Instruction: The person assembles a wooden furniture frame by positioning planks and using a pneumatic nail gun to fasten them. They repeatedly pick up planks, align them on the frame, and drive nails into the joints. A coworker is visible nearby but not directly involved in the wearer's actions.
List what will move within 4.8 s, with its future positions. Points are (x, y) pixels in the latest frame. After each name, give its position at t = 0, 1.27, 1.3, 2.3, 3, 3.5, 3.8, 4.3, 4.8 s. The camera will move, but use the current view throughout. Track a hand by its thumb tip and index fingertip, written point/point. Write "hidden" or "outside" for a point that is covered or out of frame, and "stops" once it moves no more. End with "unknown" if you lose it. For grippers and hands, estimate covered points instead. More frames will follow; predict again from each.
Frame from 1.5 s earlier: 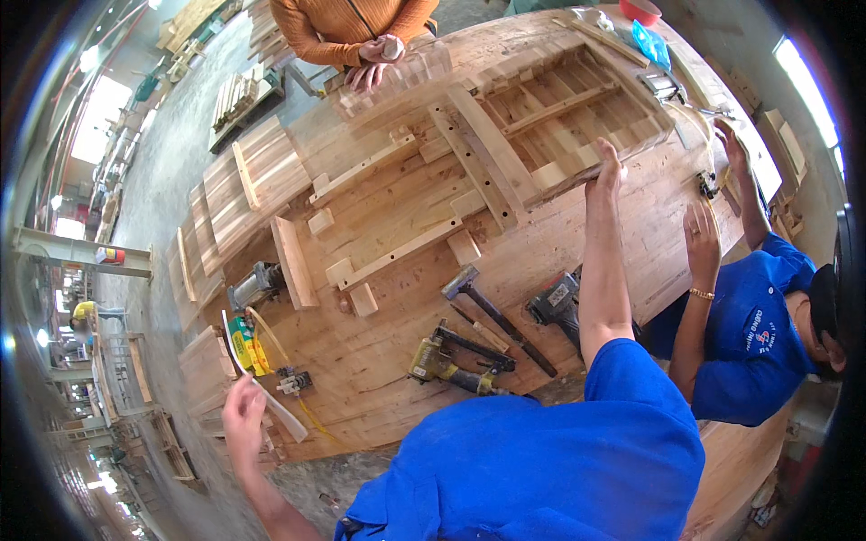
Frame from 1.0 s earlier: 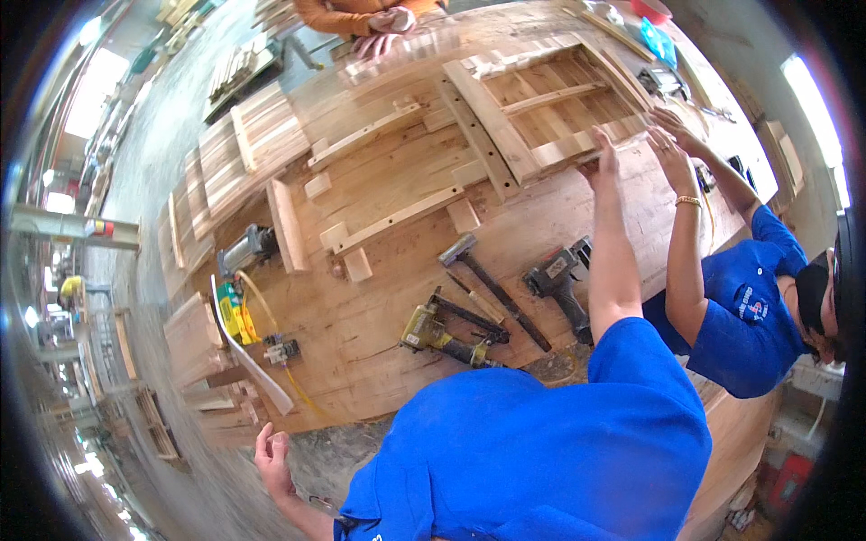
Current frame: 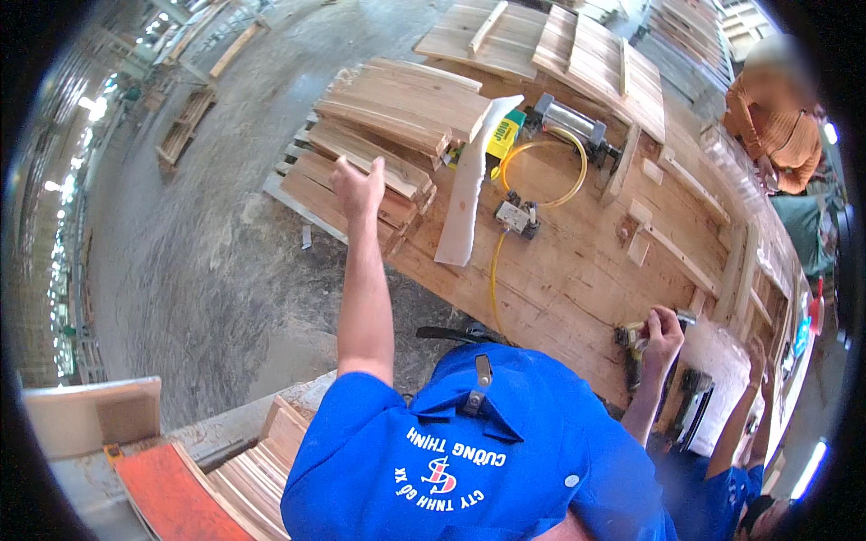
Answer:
wooden plank: (376, 131) (381, 127) (381, 127) (590, 177) (622, 199) (597, 213) (602, 223) (599, 224) (603, 242)
left hand: (372, 165)/(337, 164) (411, 157)/(415, 122) (410, 157)/(415, 122) (618, 72)/(581, 71) (613, 173)/(645, 201) (585, 160)/(613, 181) (581, 163)/(624, 191) (568, 163)/(610, 197) (598, 180)/(642, 205)
right hand: (652, 311)/(651, 308) (609, 352)/(611, 349) (608, 351)/(610, 348) (598, 283)/(631, 254) (604, 312)/(634, 277) (646, 322)/(661, 312) (615, 327)/(644, 305) (611, 327)/(642, 299) (627, 337)/(608, 299)

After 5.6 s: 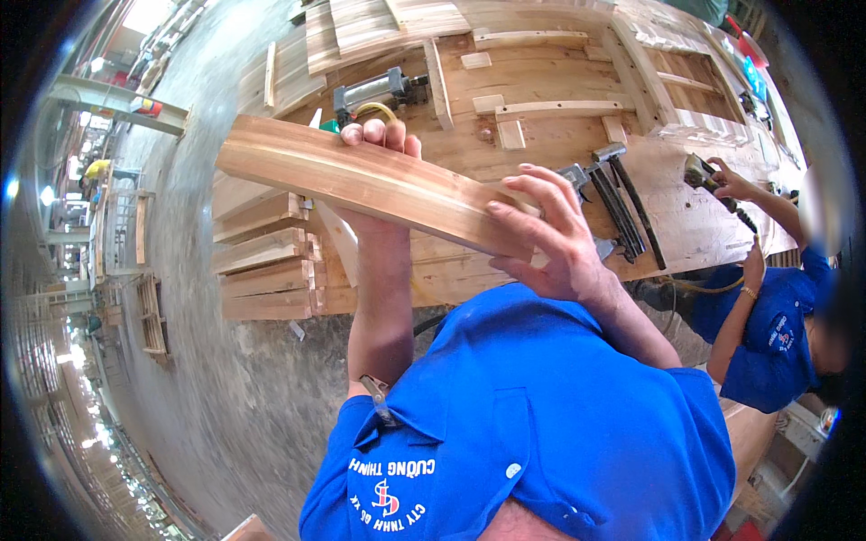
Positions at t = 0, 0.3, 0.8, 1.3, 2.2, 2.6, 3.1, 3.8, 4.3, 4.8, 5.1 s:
wooden plank: (375, 183) (357, 190) (417, 142) (609, 53) (616, 68) (612, 73) stops
wooden plank: (260, 250) (260, 250) (260, 250) (260, 250) (260, 250) (260, 250) (260, 250) (246, 236) (293, 213) (347, 195) (375, 167)
left hand: (311, 157)/(345, 143) (294, 166)/(314, 158) (380, 140)/(434, 121) (371, 216)/(379, 206) (335, 310)/(340, 304) (326, 304)/(328, 299) (260, 293)/(248, 317) (247, 252)/(237, 225) (223, 221)/(253, 148) (277, 189)/(323, 119) (308, 181)/(347, 143)
right hand: (503, 266)/(493, 211) (531, 248)/(535, 200) (502, 222)/(498, 170) (613, 81)/(630, 82) (626, 90)/(635, 85) (628, 93)/(643, 84) (589, 127)/(600, 109) (602, 172)/(608, 151) (461, 212)/(456, 174) (436, 257)/(431, 240) (450, 239)/(446, 223)

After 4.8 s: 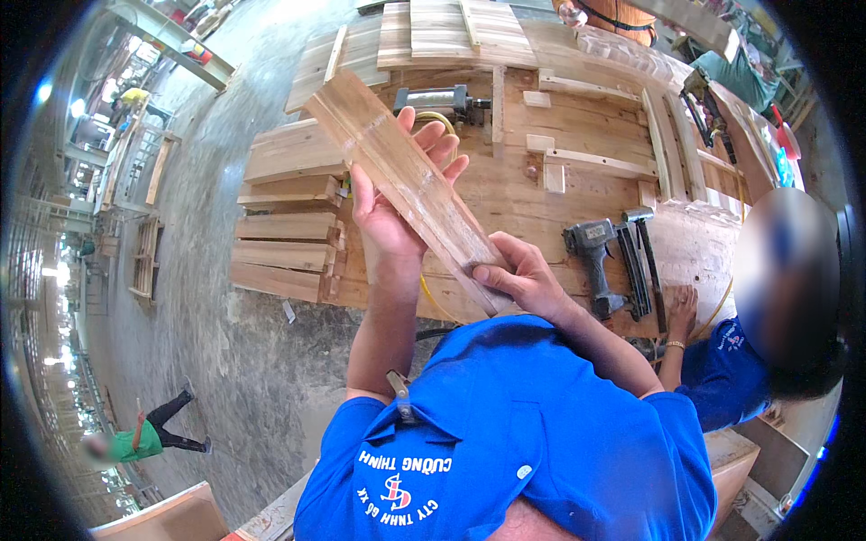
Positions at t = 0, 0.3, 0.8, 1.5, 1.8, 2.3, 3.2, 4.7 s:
wooden plank: (410, 192) (437, 174) (460, 153) (484, 229) (493, 239) (469, 244) (499, 242) (499, 241)
curved laminated wooden rail: hidden hidden (608, 118) (608, 118) (608, 118) (608, 118) (601, 116) (590, 164)
left hand: (346, 166)/(406, 114) (372, 168)/(417, 143) (427, 208)/(424, 197) (337, 232)/(349, 236) (468, 258)/(467, 236) (448, 279)/(443, 267) (476, 279)/(471, 260) (476, 280)/(470, 256)
right hand: (476, 272)/(471, 256) (489, 259)/(487, 243) (521, 232)/(528, 212) (571, 245)/(562, 222) (545, 249)/(535, 227) (649, 187)/(653, 178) (590, 134)/(612, 113) (615, 182)/(619, 170)

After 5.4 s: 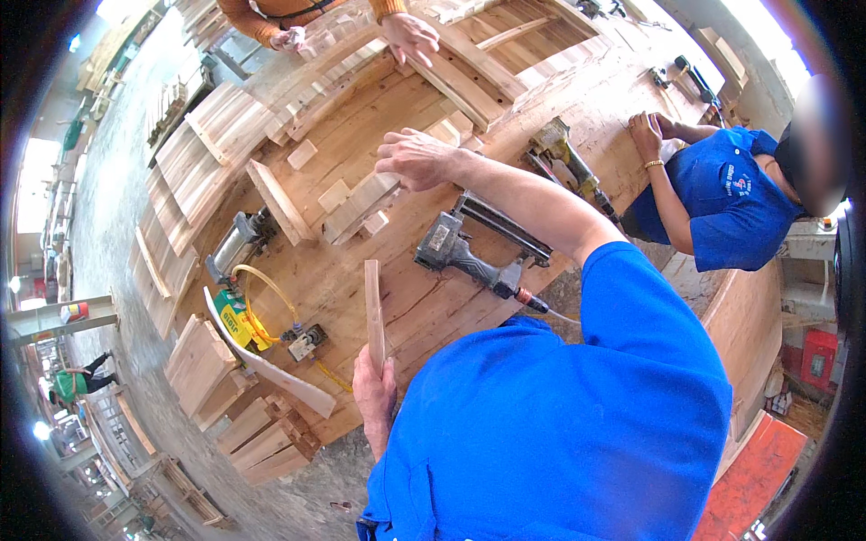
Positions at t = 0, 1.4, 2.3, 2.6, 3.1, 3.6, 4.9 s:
wooden plank: (451, 89) (451, 89) (434, 72) stops
wooden plank: (375, 321) (374, 327) (373, 322) (354, 316) (290, 224) (303, 187) (313, 190)
curved laminated wooden rail: (390, 181) (403, 170) stops
left hand: (390, 362)/(370, 344) (388, 367)/(369, 351) (388, 362)/(371, 346) (375, 357)/(367, 363) (282, 211)/(269, 223) (302, 176)/(287, 181) (308, 171)/(297, 182)
right hand: (404, 178)/(386, 173) (412, 98)/(414, 75) (446, 85)/(455, 76) (425, 95)/(429, 71) (429, 185)/(423, 164) (508, 185)/(505, 170) (471, 188)/(464, 173)

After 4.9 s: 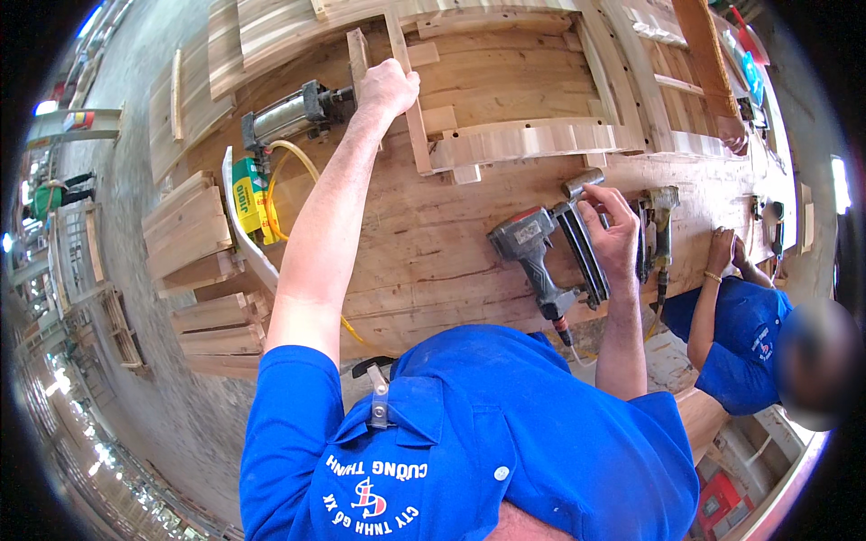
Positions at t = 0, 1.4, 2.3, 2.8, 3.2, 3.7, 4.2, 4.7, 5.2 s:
olive-yellow pneumatic nail gun: (658, 223) (658, 223) (658, 223) (658, 223) (651, 211) (666, 223) (688, 197) (675, 200) (673, 162)
left hand: (416, 73)/(395, 77) (250, 199)/(249, 203) (327, 248)/(323, 251) (325, 245)/(316, 246) (310, 249)/(282, 244) (537, 156)/(528, 111) (558, 153)/(545, 125) stops
right hand: (584, 204)/(586, 187) (586, 214)/(586, 197) (561, 245)/(563, 228) (653, 239)/(658, 229) (650, 229)/(660, 217) (654, 219)/(663, 202) (683, 189)/(686, 188) (667, 186)/(667, 181) (660, 148)/(671, 152)

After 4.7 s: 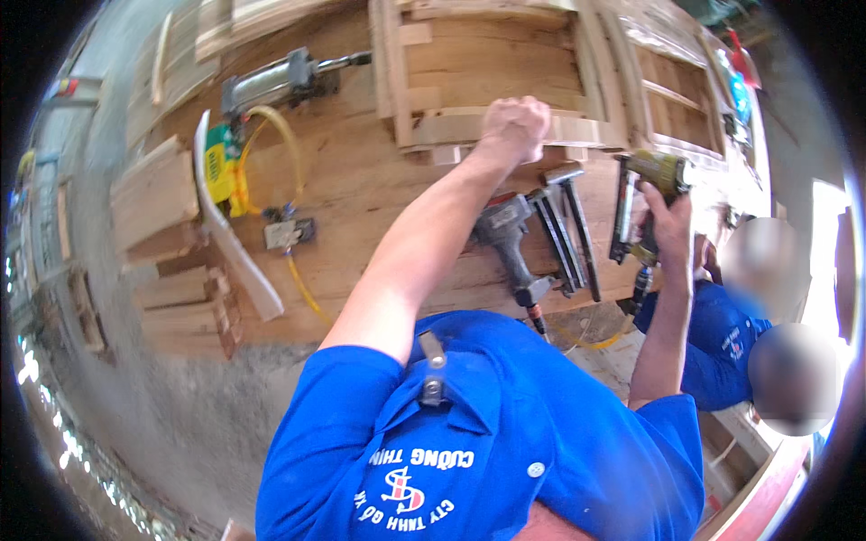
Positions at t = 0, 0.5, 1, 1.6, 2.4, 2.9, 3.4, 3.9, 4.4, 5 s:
olive-yellow pneumatic nail gun: (652, 193) (650, 158) (641, 144) (643, 148) (617, 24) (604, 15) (604, 13) (606, 7) outside outside
left hand: (533, 145)/(526, 118) (528, 144)/(523, 114) (528, 143)/(523, 114) (528, 144)/(523, 115) (528, 144)/(525, 118) (530, 148)/(526, 120) (531, 149)/(526, 122) (531, 150)/(527, 123) (442, 168)/(392, 135) (430, 165)/(391, 148)
right hand: (644, 181)/(644, 176) (640, 145)/(650, 150) (630, 134)/(644, 137) (632, 139)/(646, 137) (601, 10)/(608, 22) (592, 3)/(598, 9) (590, 1)/(596, 10) outside/(598, 3) outside outside

